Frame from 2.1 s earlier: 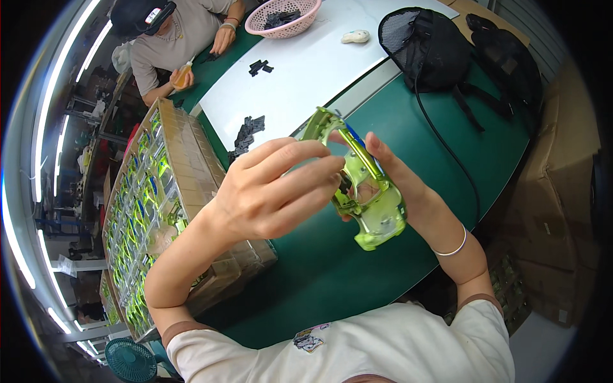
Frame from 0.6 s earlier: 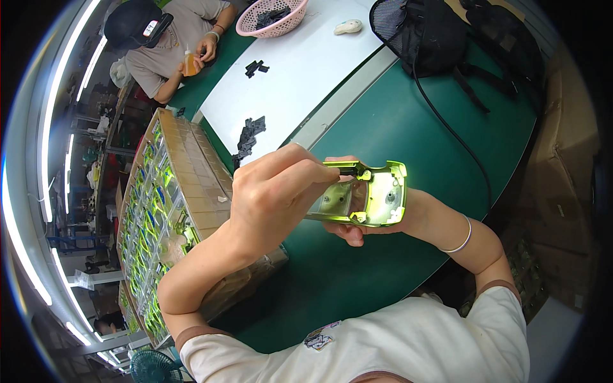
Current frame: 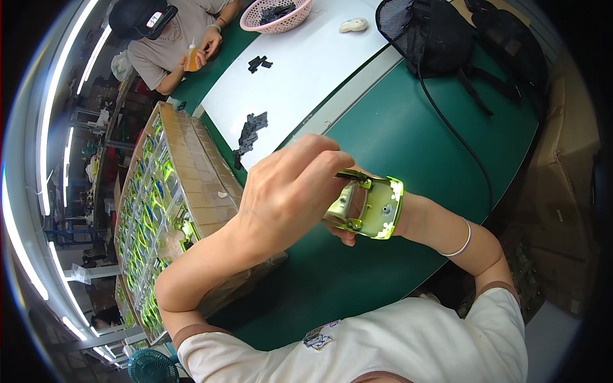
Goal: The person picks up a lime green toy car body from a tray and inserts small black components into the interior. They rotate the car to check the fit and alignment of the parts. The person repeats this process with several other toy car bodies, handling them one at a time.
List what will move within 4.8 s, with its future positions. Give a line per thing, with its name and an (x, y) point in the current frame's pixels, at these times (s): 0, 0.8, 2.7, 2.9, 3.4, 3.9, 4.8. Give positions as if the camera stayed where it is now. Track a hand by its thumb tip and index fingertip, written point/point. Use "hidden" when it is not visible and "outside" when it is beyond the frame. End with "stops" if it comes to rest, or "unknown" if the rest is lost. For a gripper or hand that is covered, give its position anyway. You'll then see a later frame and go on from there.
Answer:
lime green toy car body: (352, 204) (265, 170) (330, 154) (362, 113) (372, 112) stops
small black plastic part: (351, 175) hidden hidden (350, 103) hidden hidden hidden
left hand: (336, 178)/(346, 164) (292, 137)/(277, 115) (314, 145)/(310, 108) (257, 105)/(256, 98) (270, 106)/(269, 104) (259, 130)/(267, 123) (277, 94)/(275, 94)
right hand: (342, 161)/(312, 195) (321, 212)/(311, 161) (334, 192)/(329, 137) (361, 136)/(355, 105) (370, 131)/(376, 97) (387, 114)/(373, 98) (386, 114)/(372, 101)

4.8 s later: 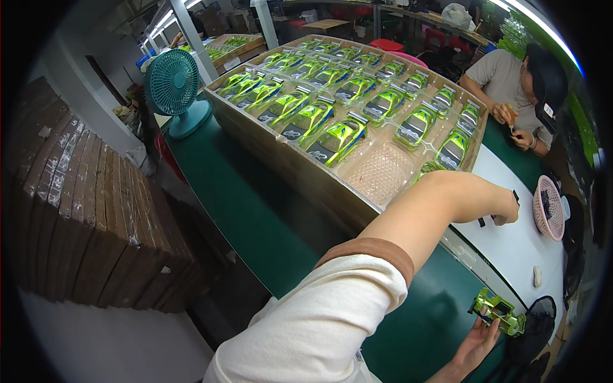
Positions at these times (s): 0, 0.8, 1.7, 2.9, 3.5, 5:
lime green toy car body: (498, 312) (498, 334) (494, 346) (491, 344) (493, 342) (491, 353)
small black plastic part: hidden (483, 345) (474, 351) (472, 348) (474, 349) (471, 363)
left hand: (494, 219)/(494, 216) (485, 330)/(492, 331) (472, 331)/(482, 341) (465, 336)/(478, 343) (467, 330)/(481, 344) (468, 349)/(479, 356)
right hand: (498, 324)/(502, 310) (482, 339)/(513, 327) (483, 351)/(508, 337) (482, 340)/(507, 333) (472, 342)/(510, 331) (462, 358)/(511, 338)

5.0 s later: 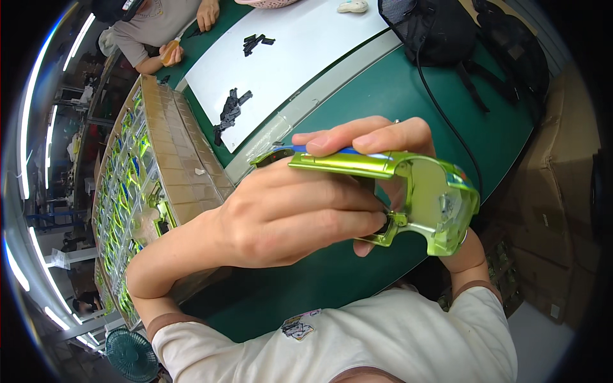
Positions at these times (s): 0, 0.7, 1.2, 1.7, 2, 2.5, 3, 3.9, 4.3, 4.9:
lime green toy car body: (375, 190) (373, 185) (375, 182) (374, 182) (372, 181) (370, 167) (351, 198) (383, 201) (385, 194) (385, 200)
small black plastic part: (382, 225) (380, 216) (383, 213) (382, 213) (382, 215) (382, 195) hidden hidden hidden hidden
left hand: (349, 227)/(370, 213) (339, 213)/(364, 206) (339, 215)/(364, 205) (341, 219)/(363, 210) (348, 228)/(365, 213) (351, 212)/(365, 192) (328, 178)/(326, 99) (348, 228)/(354, 154) (356, 223)/(355, 145) (351, 225)/(353, 154)
right hand: (351, 251)/(355, 141) (347, 244)/(353, 139) (354, 245)/(363, 132) (355, 244)/(361, 133) (352, 248)/(357, 134) (348, 236)/(355, 110) (355, 183)/(335, 119) (352, 196)/(378, 166) (352, 184)/(379, 152) (339, 190)/(361, 163)

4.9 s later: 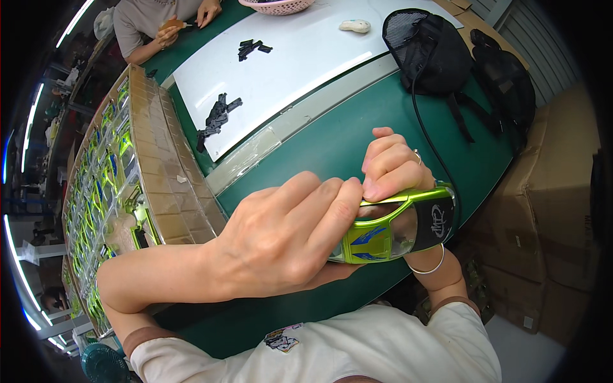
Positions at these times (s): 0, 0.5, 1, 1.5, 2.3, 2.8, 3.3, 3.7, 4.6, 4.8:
lime green toy car body: (383, 228) (381, 225) (387, 230) (346, 134) (91, 238) (128, 243) stops
lime green toy car body: hidden hidden hidden (111, 273) (111, 273) (111, 273) (101, 279) (110, 155) (393, 109) (385, 113)
left hand: (344, 249)/(357, 183) (331, 245)/(352, 182) (331, 251)/(360, 185) (301, 154)/(310, 107) (111, 256)/(63, 238) (115, 253)/(92, 258) (110, 268)/(78, 264) (186, 174)/(104, 114) (277, 76)/(270, 72) (295, 52)/(296, 50)
right hand: (339, 216)/(365, 193) (361, 215)/(379, 193) (375, 224)/(388, 200) (380, 193)/(339, 114) (330, 226)/(312, 122) (324, 179)/(310, 132) (336, 168)/(321, 137) (335, 231)/(277, 173) (390, 131)/(393, 83) (373, 143)/(385, 83)

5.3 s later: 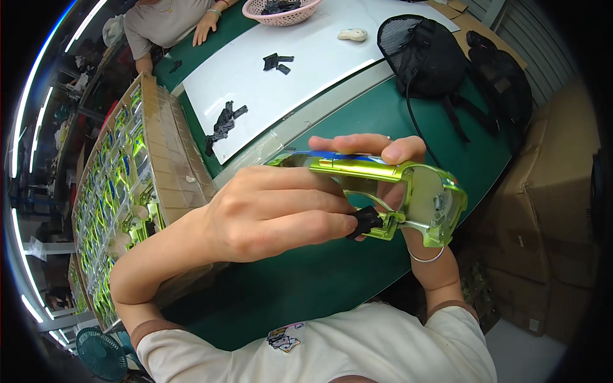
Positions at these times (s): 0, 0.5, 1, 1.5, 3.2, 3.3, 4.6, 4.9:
lime green toy car body: (375, 191) (357, 155) (345, 174) (338, 179) (299, 200) (299, 199) (310, 152) (366, 112)
small black plastic part: (365, 221) (331, 158) (340, 153) (336, 156) hidden hidden hidden (362, 99)
left hand: (332, 225)/(340, 218) (307, 165)/(313, 147) (318, 163)/(316, 154) (313, 162)/(308, 153) (317, 190)/(318, 158) (317, 188)/(320, 157) (305, 134)/(299, 109) (232, 109)/(232, 101)
right hand: (372, 229)/(380, 149) (343, 204)/(350, 125) (310, 218)/(340, 147) (298, 218)/(332, 154) (334, 182)/(342, 164) (334, 180)/(342, 163) (312, 196)/(315, 128) (355, 133)/(357, 105)

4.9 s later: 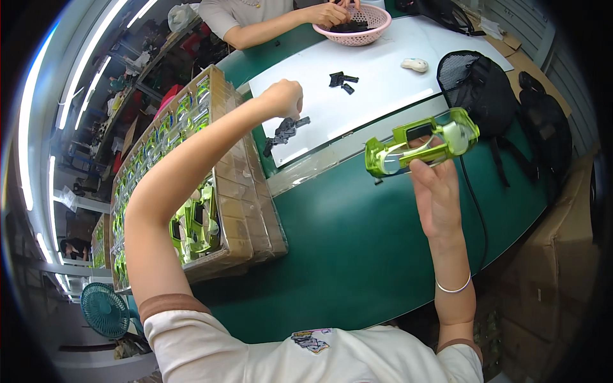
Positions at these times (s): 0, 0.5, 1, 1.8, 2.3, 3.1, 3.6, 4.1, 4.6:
lime green toy car body: (421, 145) (411, 151) (394, 201) (395, 211) (399, 203) (393, 238) (419, 223) (418, 235) (416, 230)
small black plastic part: hidden (331, 92) (396, 224) (394, 232) (397, 228) hidden hidden hidden hidden
left hand: (298, 117)/(299, 109) (324, 103)/(319, 94) (360, 224)/(386, 210) (352, 229)/(381, 218) (365, 234)/(388, 217) (376, 230)/(393, 188) (371, 256)/(404, 178) (365, 255)/(401, 198) (365, 251)/(401, 188)
right hand: (409, 162)/(414, 136) (389, 172)/(419, 124) (377, 216)/(406, 182) (381, 216)/(398, 187) (378, 231)/(402, 171) (380, 234)/(387, 222) (404, 206)/(424, 193) (386, 224)/(412, 210) (387, 219)/(410, 201)

